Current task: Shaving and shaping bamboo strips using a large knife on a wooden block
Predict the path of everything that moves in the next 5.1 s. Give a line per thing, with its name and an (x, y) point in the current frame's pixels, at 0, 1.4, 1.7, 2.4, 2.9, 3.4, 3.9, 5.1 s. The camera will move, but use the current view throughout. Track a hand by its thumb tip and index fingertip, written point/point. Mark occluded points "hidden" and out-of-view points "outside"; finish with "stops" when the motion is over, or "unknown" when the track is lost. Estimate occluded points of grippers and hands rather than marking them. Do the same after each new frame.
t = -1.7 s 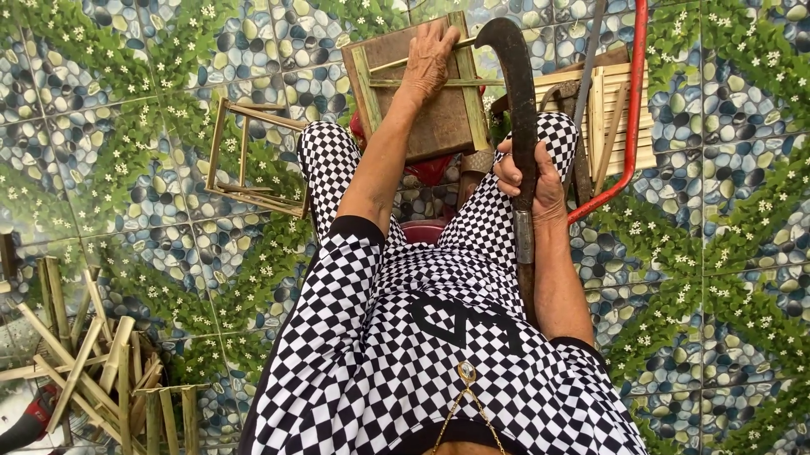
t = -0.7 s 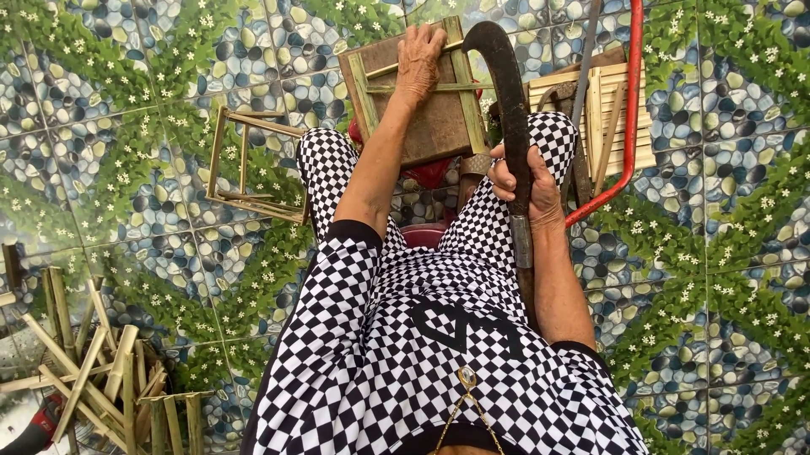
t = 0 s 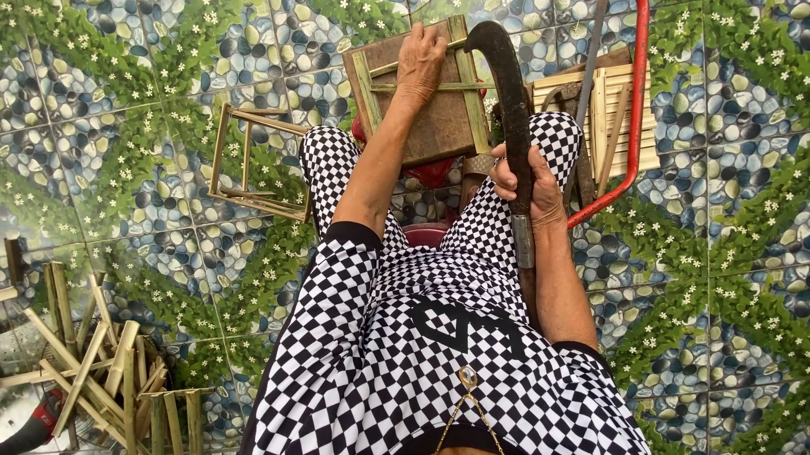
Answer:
left hand: (428, 48)/(436, 42) (438, 96)/(442, 83) (429, 85)/(437, 77) (431, 84)/(437, 80) (433, 75)/(432, 74) (405, 57)/(411, 56) (405, 56)/(412, 51) (423, 83)/(424, 84)

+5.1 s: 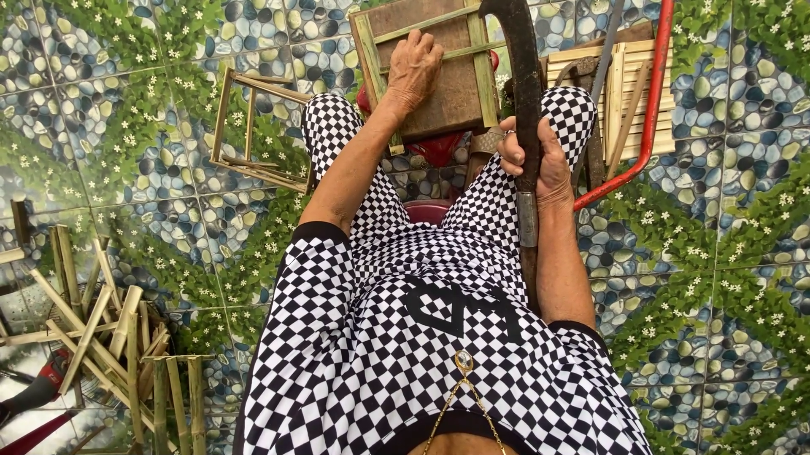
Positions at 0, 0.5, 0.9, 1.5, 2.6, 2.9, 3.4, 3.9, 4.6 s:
left hand: (430, 54)/(431, 55) (441, 26)/outside (475, 11)/outside (467, 15)/outside (491, 119)/(482, 89) (430, 61)/(435, 46) (422, 57)/(431, 51) (420, 60)/(432, 49) (422, 63)/(434, 49)

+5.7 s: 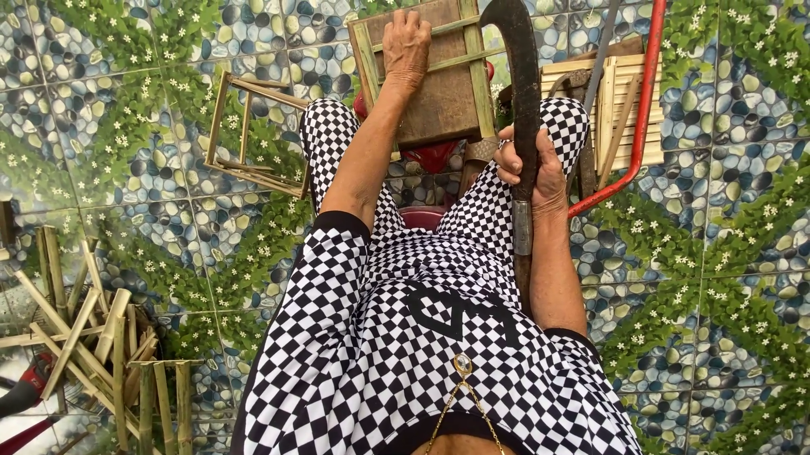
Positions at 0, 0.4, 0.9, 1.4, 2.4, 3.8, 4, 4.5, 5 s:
thin bamboo strip: (427, 34) (426, 32) (429, 21) (428, 10) stops
thin bamboo strip: (443, 64) (443, 64) (443, 64) (443, 64) (443, 64) (443, 64) (443, 64) (441, 54) (431, 32)
left hand: (411, 36)/(418, 29) (414, 33)/(425, 24) (408, 31)/(420, 14) (409, 25)/(416, 3) (406, 25)/outside (402, 19)/(414, 6) (449, 68)/(435, 62) (437, 46)/(433, 50) (421, 28)/(426, 27)

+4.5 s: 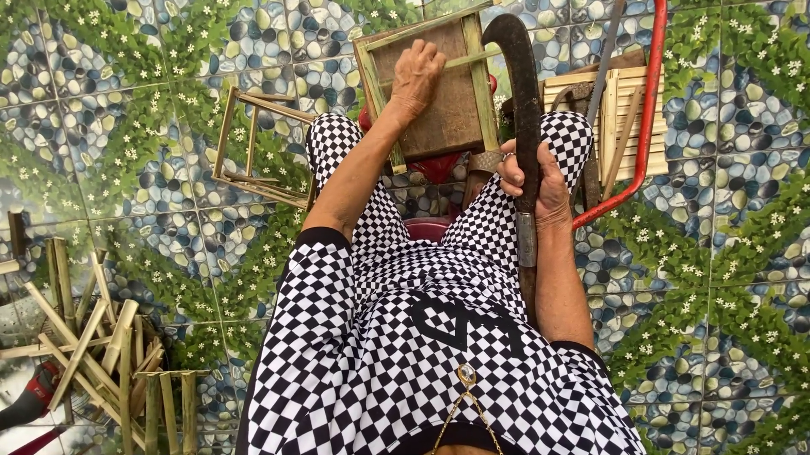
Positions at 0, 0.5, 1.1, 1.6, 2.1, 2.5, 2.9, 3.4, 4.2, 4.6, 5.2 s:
large hooked knife: (528, 158) (527, 159) (527, 160) (527, 161) (526, 162) (525, 162) (525, 161) (533, 155) (533, 130) stops
thin bamboo strip: (442, 67) (432, 46) (432, 42) (432, 38) (435, 33) (436, 32) (436, 32) (435, 32) (438, 39) stops
left hand: (437, 59)/(433, 64) (422, 42)/(426, 42) (419, 35)/(433, 20) (415, 33)/(427, 21) (410, 34)/(431, 21) (412, 41)/(433, 18) (416, 40)/(434, 22) (419, 37)/(427, 19) (401, 55)/(425, 21) (401, 59)/(428, 22) (384, 78)/(358, 43)
right hand: (542, 142)/(502, 150) (543, 142)/(503, 150) (543, 143)/(503, 150) (541, 144)/(503, 151) (541, 145)/(501, 151) (540, 145)/(501, 151) (539, 146)/(501, 152) (547, 143)/(513, 146) (532, 63)/(512, 80) stops

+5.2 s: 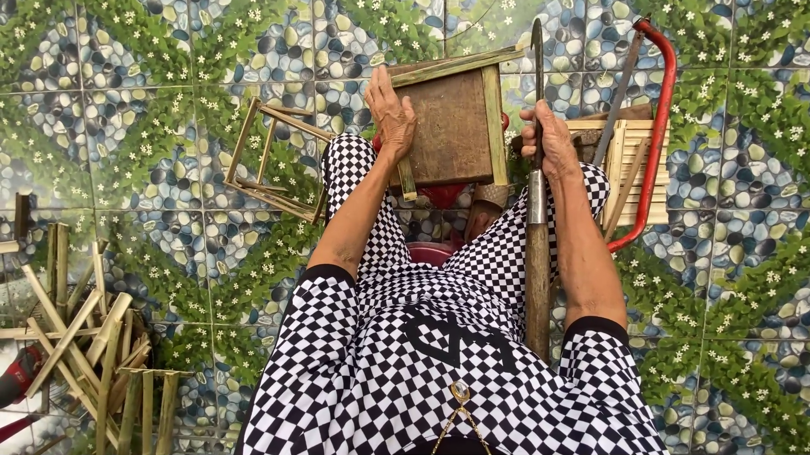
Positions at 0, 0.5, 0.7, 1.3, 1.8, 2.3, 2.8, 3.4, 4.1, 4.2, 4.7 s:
left hand: (402, 99)/(382, 64) (395, 94)/(389, 63) (393, 88)/(394, 73) (393, 80)/(395, 76) (417, 75)/(427, 56) (426, 75)/(451, 60) (432, 75)/(454, 57) (460, 70)/(484, 47) (464, 68)/(491, 50) (472, 69)/(486, 48) (398, 100)/(369, 73)
right hand: (541, 101)/(522, 114) (536, 101)/(519, 115) (536, 100)/(519, 114) (530, 103)/(514, 115) (531, 113)/(514, 124) (534, 113)/(516, 124) (532, 110)/(515, 122) (530, 118)/(514, 127) stops

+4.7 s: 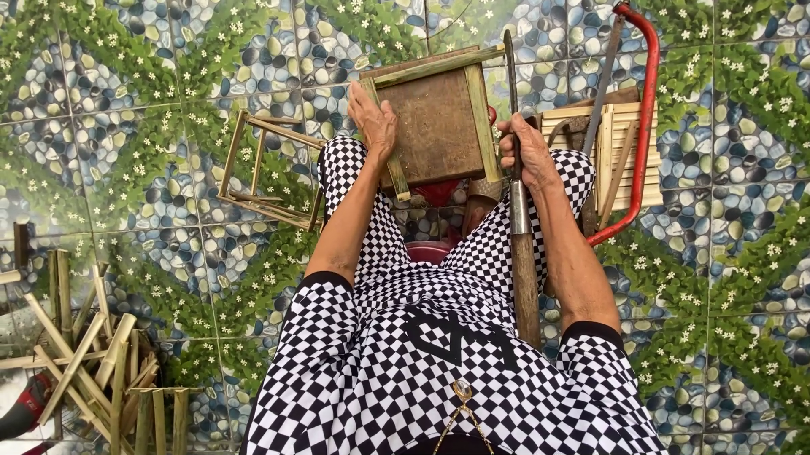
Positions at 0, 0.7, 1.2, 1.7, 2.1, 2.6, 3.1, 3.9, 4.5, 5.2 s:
large hooked knife: (516, 168) (517, 168) (518, 168) (518, 169) (516, 170) (528, 168) (495, 176) (471, 228) (468, 221) (468, 221)
left hand: (383, 104)/(351, 80) (379, 95)/(358, 73) (383, 95)/(361, 65) (380, 91)/(392, 64) (437, 101)/(413, 59) (440, 107)/(425, 60) (373, 82)/(358, 54) (371, 90)/(371, 67) (383, 103)/(363, 73) (385, 103)/(367, 75)
right hand: (515, 115)/(499, 126) (517, 115)/(500, 125) (517, 116)/(501, 126) (515, 116)/(501, 126) (514, 117)/(499, 127) (530, 113)/(514, 122) (471, 144)/(475, 142) (445, 216)/(467, 209) (462, 89)/(449, 58) (447, 48)/(449, 49)

